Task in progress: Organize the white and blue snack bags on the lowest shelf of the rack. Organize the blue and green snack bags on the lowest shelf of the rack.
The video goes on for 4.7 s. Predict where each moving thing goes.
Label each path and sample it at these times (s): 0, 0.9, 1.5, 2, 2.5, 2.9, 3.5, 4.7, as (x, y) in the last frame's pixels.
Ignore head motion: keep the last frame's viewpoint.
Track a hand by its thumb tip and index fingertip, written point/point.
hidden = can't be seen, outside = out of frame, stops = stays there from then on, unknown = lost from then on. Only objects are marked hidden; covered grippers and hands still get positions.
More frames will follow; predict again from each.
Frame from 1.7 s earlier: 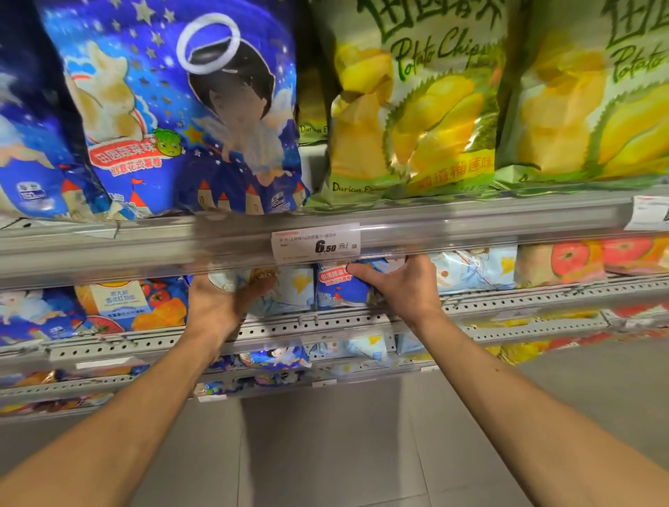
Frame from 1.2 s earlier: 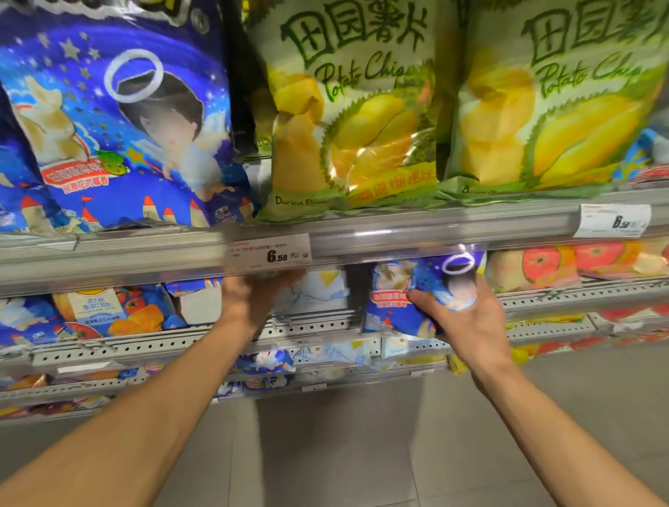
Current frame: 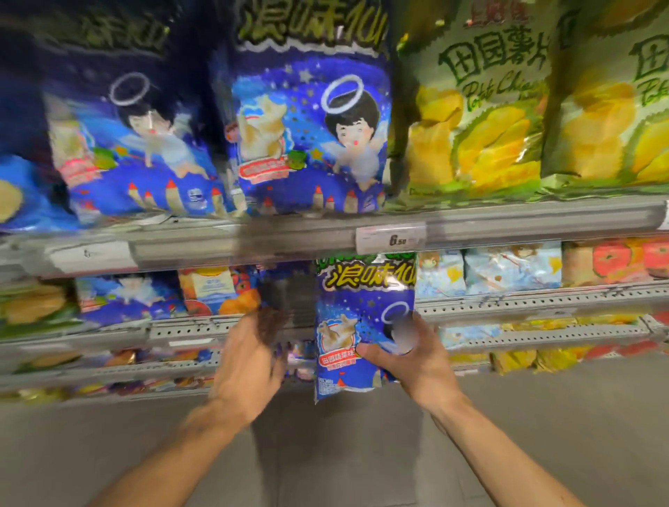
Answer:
dark blue angel snack bag: (365, 319) (313, 280) (322, 283) (336, 283) stops
dark blue angel snack bag: (131, 298) (131, 298) (131, 298) (131, 298) (137, 300) (142, 300) (208, 295) (228, 290)
blue Lay's chip bag: (219, 291) (219, 291) (219, 291) (219, 291) (205, 293) (210, 290) (271, 314) (86, 316)
left hand: (278, 360)/(277, 324) (230, 364)/(213, 305) (232, 364)/(209, 300) (173, 359)/(168, 315) (125, 288)/(87, 304) (126, 291)/(109, 287) (194, 283)/(183, 270) (11, 380)/(13, 332)
right hand: (361, 352)/(379, 323) (304, 268)/(317, 270) (309, 290)/(345, 271) (239, 308)/(269, 290) (171, 297)/(237, 274) (188, 279)/(230, 289) (239, 344)/(281, 316) (69, 330)/(125, 300)

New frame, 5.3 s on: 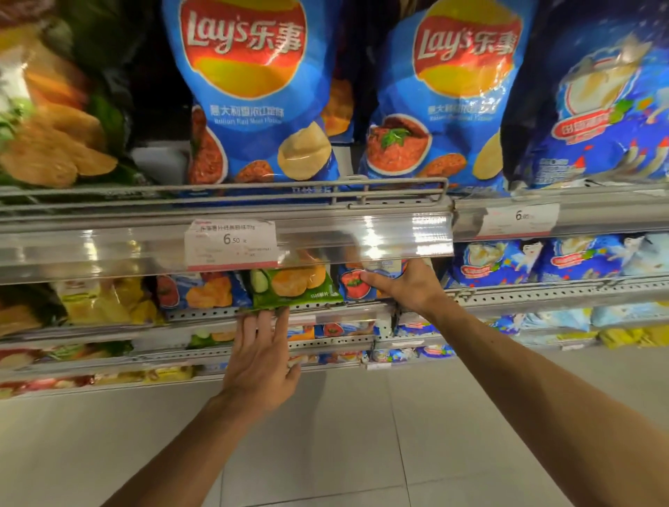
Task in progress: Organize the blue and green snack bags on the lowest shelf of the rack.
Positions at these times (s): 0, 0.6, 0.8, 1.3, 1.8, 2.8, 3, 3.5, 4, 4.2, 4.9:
blue Lay's chip bag: (374, 279) (359, 276) stops
blue Lay's chip bag: (199, 291) (199, 291) (199, 291) (199, 291) (203, 290) (262, 287) (287, 286) stops
green cucumber Lay's chip bag: (293, 285) (293, 285) (293, 285) (293, 285) (275, 285) (373, 313) (403, 313) (362, 328) (246, 327) (175, 311) (191, 293)
left hand: (302, 365)/(282, 309) (306, 357)/(284, 304) (301, 358)/(280, 300) (196, 306)/(174, 280) (203, 282)/(190, 273) (269, 274)/(241, 262) (291, 273)/(267, 268) (296, 275)/(281, 268) (187, 339)/(189, 312) (70, 371)/(84, 341) (55, 394)/(47, 329)
right hand: (360, 276)/(378, 281) (346, 279)/(366, 264) (354, 279)/(385, 265) (276, 285)/(307, 265) (253, 280)/(284, 261) (342, 337)/(379, 311) (368, 347)/(403, 322) (331, 368)/(369, 336) (218, 357)/(257, 322) (151, 326)/(199, 293) (172, 292)/(219, 271)

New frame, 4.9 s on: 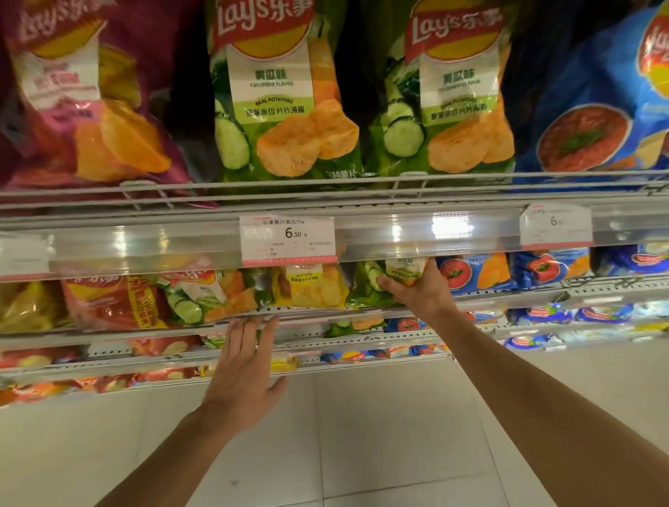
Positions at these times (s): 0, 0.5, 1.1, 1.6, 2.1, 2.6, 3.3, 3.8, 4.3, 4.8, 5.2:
green cucumber Lay's chip bag: (207, 296) (207, 296) (220, 287) (215, 285) (230, 288) (311, 285) (347, 283) stops
yellow Lay's chip bag: (308, 285) (308, 285) (303, 283) (298, 286) (336, 305) (429, 315) (259, 315) (213, 288) (217, 286) (229, 294) (229, 294)
left hand: (289, 371)/(275, 312) (259, 366)/(258, 323) (221, 303)/(173, 272) (207, 272)/(178, 258) (232, 276)/(207, 257) (314, 270)/(281, 259) (167, 337)/(181, 324) (109, 379)/(102, 325) (116, 383)/(103, 324) outside (10, 300)/(17, 290)
right hand: (378, 278)/(406, 261) (405, 286)/(442, 269) (278, 283)/(338, 254) (272, 281)/(317, 264) (308, 316)/(351, 287) (399, 347)/(436, 317) (222, 352)/(275, 310) (187, 300)/(235, 273) (186, 303)/(252, 285) (67, 319)/(134, 278) (62, 302)/(149, 260)

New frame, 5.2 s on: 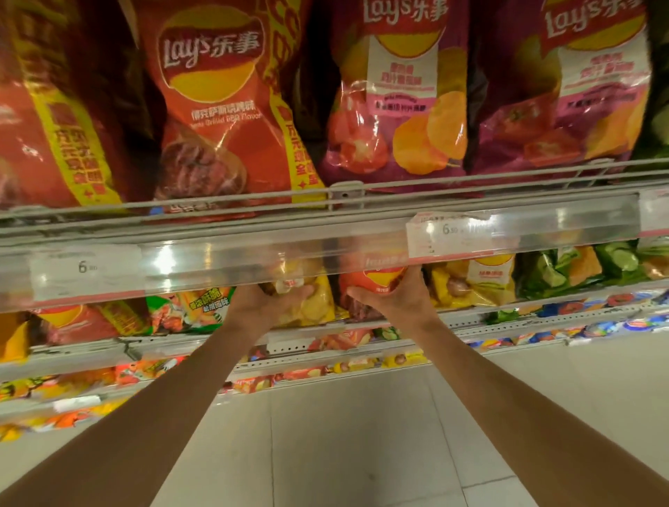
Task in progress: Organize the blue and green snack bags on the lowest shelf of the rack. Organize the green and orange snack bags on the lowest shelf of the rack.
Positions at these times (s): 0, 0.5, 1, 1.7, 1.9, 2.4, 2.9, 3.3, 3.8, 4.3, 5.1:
yellow Lay's chip bag: (297, 293) (288, 296) (366, 284) (389, 279) (395, 281) (411, 287) stops
red Lay's chip bag: (376, 286) (375, 285) (506, 312) (508, 322) (437, 331) (315, 302) (296, 295) (297, 300) stops
red Lay's chip bag: (89, 321) (89, 321) (89, 321) (89, 321) (89, 321) (89, 321) (89, 321) (89, 321) (93, 307) (106, 306) (217, 303)
green potato sticks bag: (190, 310) (190, 310) (190, 310) (190, 310) (190, 310) (190, 310) (190, 310) (190, 310) (191, 304) (184, 305) (288, 347)
left hand: (300, 292)/(291, 284) (303, 283)/(277, 286) (381, 275)/(348, 256) (423, 304)/(378, 266) (370, 317)/(345, 290) (209, 391)/(190, 328) (215, 383)/(193, 326) (163, 373)/(149, 336) (79, 327)/(47, 295) (84, 314)/(77, 295) (198, 296)/(188, 290)
right hand: (347, 292)/(395, 251) (352, 290)/(405, 251) (475, 335)/(527, 299) (494, 356)/(519, 307) (414, 374)/(460, 316) (278, 304)/(350, 274) (264, 295)/(325, 267) (275, 305)/(333, 276) (158, 307)/(222, 267) (154, 300)/(216, 269) (252, 399)/(297, 368)

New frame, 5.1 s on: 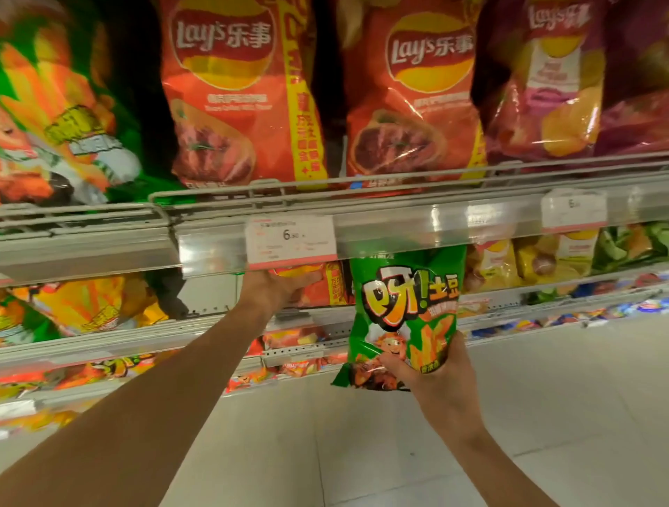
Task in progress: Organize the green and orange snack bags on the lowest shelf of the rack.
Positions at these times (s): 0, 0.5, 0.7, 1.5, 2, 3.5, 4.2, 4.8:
red Lay's chip bag: (310, 283) (298, 284) (304, 283) (325, 279) stops
green potato sticks bag: (405, 317) (379, 322) (304, 325) (213, 288) stops
green potato sticks bag: (23, 319) (23, 319) (23, 319) (23, 319) (23, 319) outside (45, 308) (95, 304)
yellow potato sticks bag: (94, 304) (94, 304) (94, 304) (94, 304) (94, 304) (67, 304) (172, 334) (184, 347)
left hand: (316, 274)/(300, 269) (303, 299)/(268, 275) (210, 348)/(194, 316) (105, 392)/(91, 331) (105, 399)/(86, 330) outside (34, 303)/(11, 294) (85, 311)/(74, 292)
right hand: (380, 362)/(415, 334) (356, 368)/(393, 333) (281, 369)/(319, 333) (193, 284)/(247, 255) (201, 306)/(253, 278) (0, 302)/(110, 267) (118, 375)/(197, 328) (147, 400)/(197, 351)

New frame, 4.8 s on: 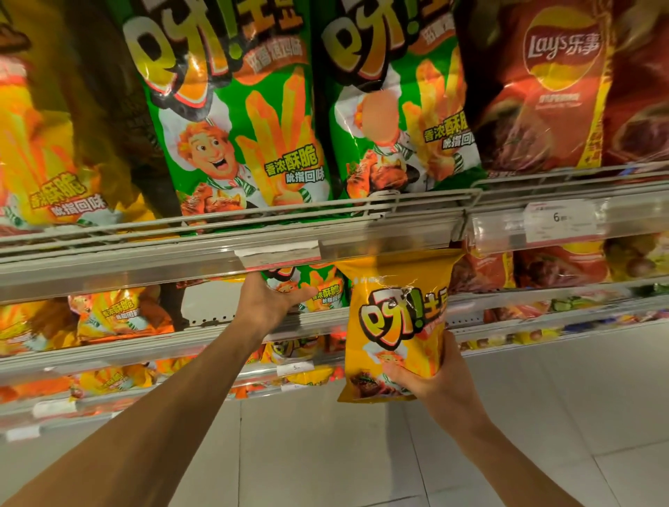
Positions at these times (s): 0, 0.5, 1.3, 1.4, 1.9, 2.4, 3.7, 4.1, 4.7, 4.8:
yellow potato sticks bag: (397, 324) (257, 370) (184, 301) (188, 301) (201, 301) (158, 308) stops
orange potato sticks bag: (118, 314) (118, 314) (118, 314) (118, 314) (118, 314) (118, 314) (82, 317) (150, 329) (128, 353) (107, 357)
yellow potato sticks bag: (33, 327) (33, 327) (33, 327) (33, 327) (33, 327) (33, 327) (16, 326) (87, 315) (139, 309) (127, 309)
left hand: (316, 291)/(295, 276) (201, 354)/(200, 323) (117, 397)/(107, 340) (118, 401)/(108, 343) (119, 397)/(106, 337) (34, 392)/(22, 351) outside (41, 314)/(42, 303) (114, 317)/(106, 306) (103, 325)/(91, 309)
right hand: (381, 369)/(409, 328) (245, 430)/(287, 364) (173, 297)/(217, 268) (178, 299)/(226, 265) (199, 307)/(234, 284) (160, 344)/(186, 313) (49, 322)/(118, 287) (114, 365)/(174, 326) (95, 403)/(146, 359) (72, 408)/(123, 363)

